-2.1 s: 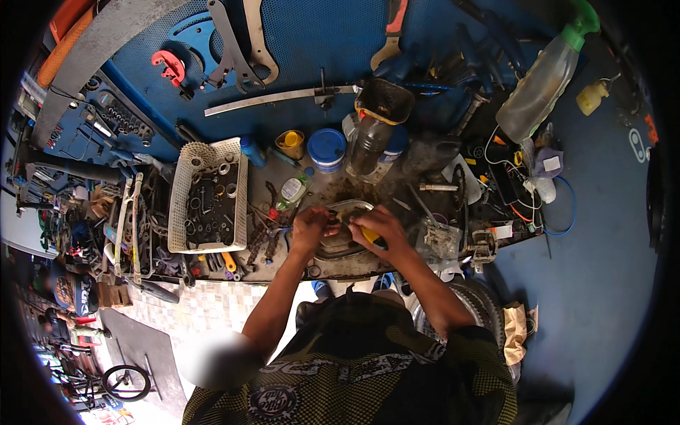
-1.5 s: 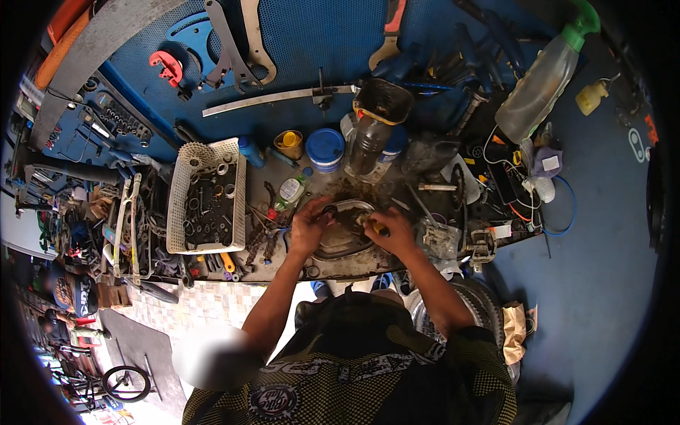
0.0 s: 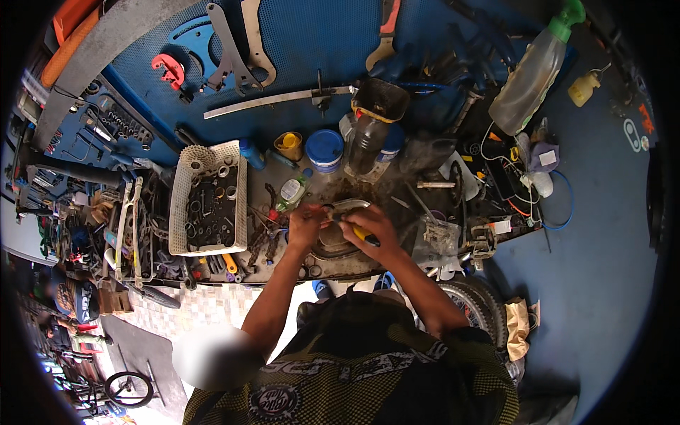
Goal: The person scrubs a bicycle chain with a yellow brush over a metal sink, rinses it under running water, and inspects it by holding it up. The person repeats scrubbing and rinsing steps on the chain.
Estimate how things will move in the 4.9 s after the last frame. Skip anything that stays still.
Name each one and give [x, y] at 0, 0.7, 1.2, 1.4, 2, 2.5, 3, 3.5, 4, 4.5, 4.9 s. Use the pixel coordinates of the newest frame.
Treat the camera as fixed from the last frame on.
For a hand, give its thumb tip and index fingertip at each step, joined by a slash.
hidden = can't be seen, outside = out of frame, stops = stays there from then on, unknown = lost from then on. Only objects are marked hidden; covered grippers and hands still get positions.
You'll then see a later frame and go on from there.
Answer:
yellow-handled brush: [359, 231] [365, 231] [370, 225] [370, 229] [362, 217] [367, 214] [364, 238] [364, 212] [363, 216] [361, 216] [359, 222]
right hand: [346, 225]/[350, 219] [350, 226]/[354, 218] [358, 225]/[362, 219] [361, 231]/[367, 225] [343, 214]/[348, 208] [351, 208]/[355, 213] [355, 238]/[360, 226] [348, 209]/[350, 200] [348, 214]/[349, 205] [345, 217]/[346, 206] [345, 219]/[346, 211]

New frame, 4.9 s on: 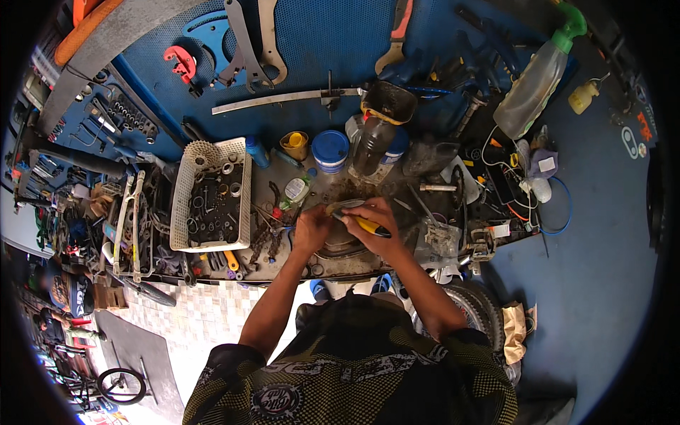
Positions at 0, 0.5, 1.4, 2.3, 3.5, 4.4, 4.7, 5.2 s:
yellow-handled brush: [363, 222] [367, 232] [370, 216] [392, 247] [413, 221] [387, 225] [384, 229] [377, 230]
left hand: [333, 215]/[328, 215] [334, 218]/[330, 215] [327, 217]/[324, 212] [255, 165]/[253, 157] [383, 246]/[369, 215] [327, 244]/[324, 240] [326, 244]/[325, 232] [312, 255]/[310, 249]
right hand: [349, 219]/[350, 210] [359, 234]/[363, 222] [354, 212]/[362, 211] [385, 239]/[388, 241] [397, 211]/[398, 209] [396, 224]/[398, 219] [404, 228]/[408, 221] [493, 155]/[496, 150]

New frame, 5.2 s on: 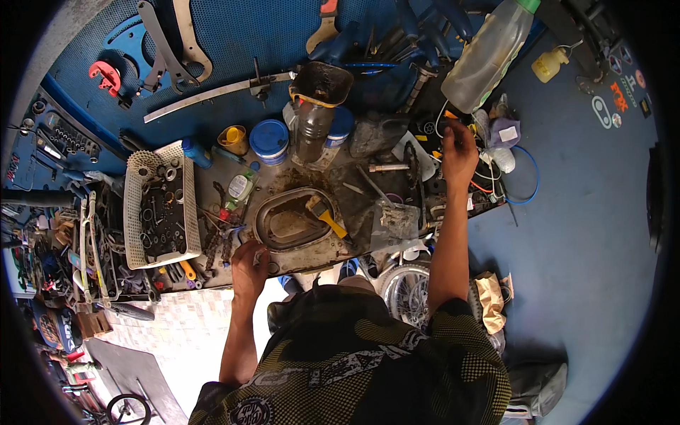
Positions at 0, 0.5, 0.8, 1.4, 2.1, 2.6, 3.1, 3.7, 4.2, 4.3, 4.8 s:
dark plastic jug: [379, 134] [379, 134] [379, 134] [374, 138] [334, 180] [337, 189] [340, 194] [349, 197] [350, 196] [350, 195] [350, 190]
black jug cap: hidden hidden hidden hidden [303, 184] [304, 190] [283, 187] [246, 206] [246, 211] stops
left hand: [265, 253]/[262, 247] [267, 247]/[264, 241] [266, 248]/[263, 241] [250, 230]/[245, 221] [309, 194]/[312, 165] [309, 204]/[307, 177] [291, 191]/[275, 191] [256, 206]/[242, 210] [253, 214]/[240, 216] [254, 216]/[241, 217] [254, 220]/[241, 219]
right hand: [447, 129]/[450, 123] [426, 194]/[428, 186] [434, 154]/[438, 140] [379, 137]/[384, 122] [337, 187]/[336, 170] [333, 196]/[326, 179] [332, 197]/[325, 185] [326, 193]/[321, 186] [327, 193]/[319, 185] [325, 193]/[318, 186] [322, 191]/[313, 184]

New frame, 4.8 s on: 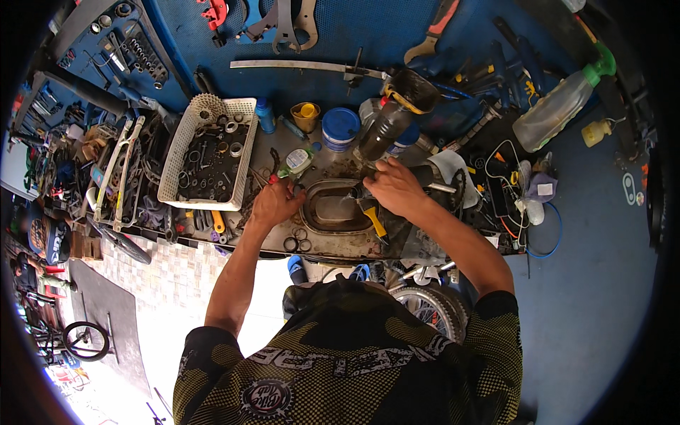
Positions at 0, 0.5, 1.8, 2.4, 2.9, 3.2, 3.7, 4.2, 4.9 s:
dark plastic jug: [402, 194] [403, 189] [409, 174] [456, 158] [448, 152] [435, 150] [439, 155] stops
black jug cap: [295, 188] [296, 190] [376, 152] [439, 134] [436, 128] hidden hidden hidden hidden
clear plastic bag: [424, 245] [424, 245] [424, 245] [424, 245] [424, 245] [424, 245] [427, 239] stops
left hand: [302, 195]/[289, 190] [303, 196]/[289, 192] [377, 168]/[373, 149] [437, 152]/[437, 124] [433, 146]/[438, 123] [413, 205]/[415, 188] [416, 267]/[418, 254] [434, 226]/[430, 226] [419, 219]/[415, 222]
right hand: [377, 188]/[369, 179] [378, 185]/[372, 177] [402, 173]/[407, 155] [453, 156]/[461, 138] [450, 151]/[459, 135] [440, 146]/[452, 135] [472, 200]/[486, 187] [451, 242]/[462, 234] [438, 240]/[437, 233]

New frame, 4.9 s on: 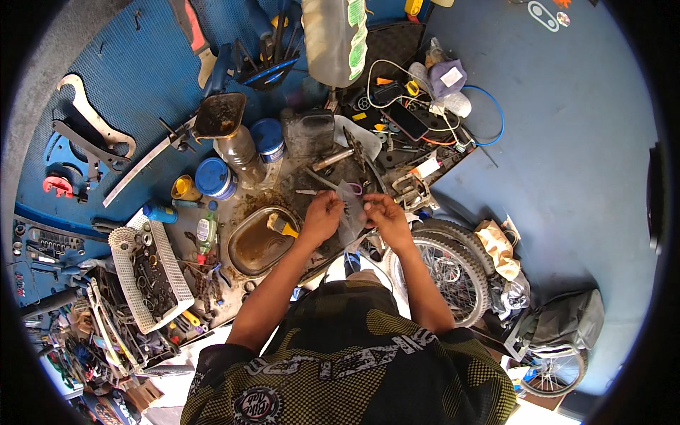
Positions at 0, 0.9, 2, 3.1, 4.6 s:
clear plastic bag: [352, 211] [346, 196] [397, 130] [387, 137] [387, 137]
bicycle chain: [350, 214] [339, 206] [350, 210] [351, 183] [359, 160]
left hand: [337, 201]/[336, 206] [329, 208]/[327, 212] [338, 216]/[342, 200] [348, 177]/[345, 162] [336, 186]/[337, 180]
right hand: [369, 207]/[366, 200] [360, 191]/[364, 179] [413, 136]/[421, 128] [353, 203]/[363, 197] [367, 146]/[370, 137]

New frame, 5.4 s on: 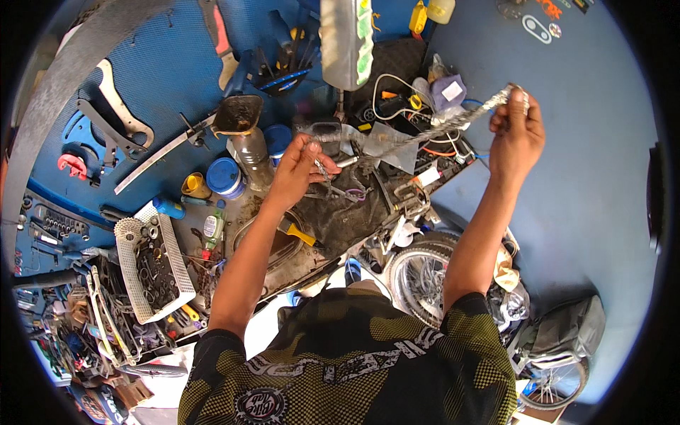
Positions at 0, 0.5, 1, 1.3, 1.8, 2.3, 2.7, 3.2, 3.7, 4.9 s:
bicycle chain: [420, 138] [456, 139] [463, 153] [453, 165] [426, 253] [381, 325] [273, 368] outside outside hidden
left hand: [316, 145]/[321, 153] [309, 106]/[323, 120] [308, 131]/[332, 135] [293, 163]/[319, 152] [304, 289]/[320, 270] [281, 371]/[278, 358] outside/[183, 403] outside unknown
right hand: [515, 91]/[507, 88] [578, 121]/[567, 112] [593, 133]/[582, 123] [595, 139]/[583, 128] [582, 173]/[571, 161] [489, 186]/[484, 186] [365, 300]/[359, 293] outside [291, 367]/[287, 363] outside

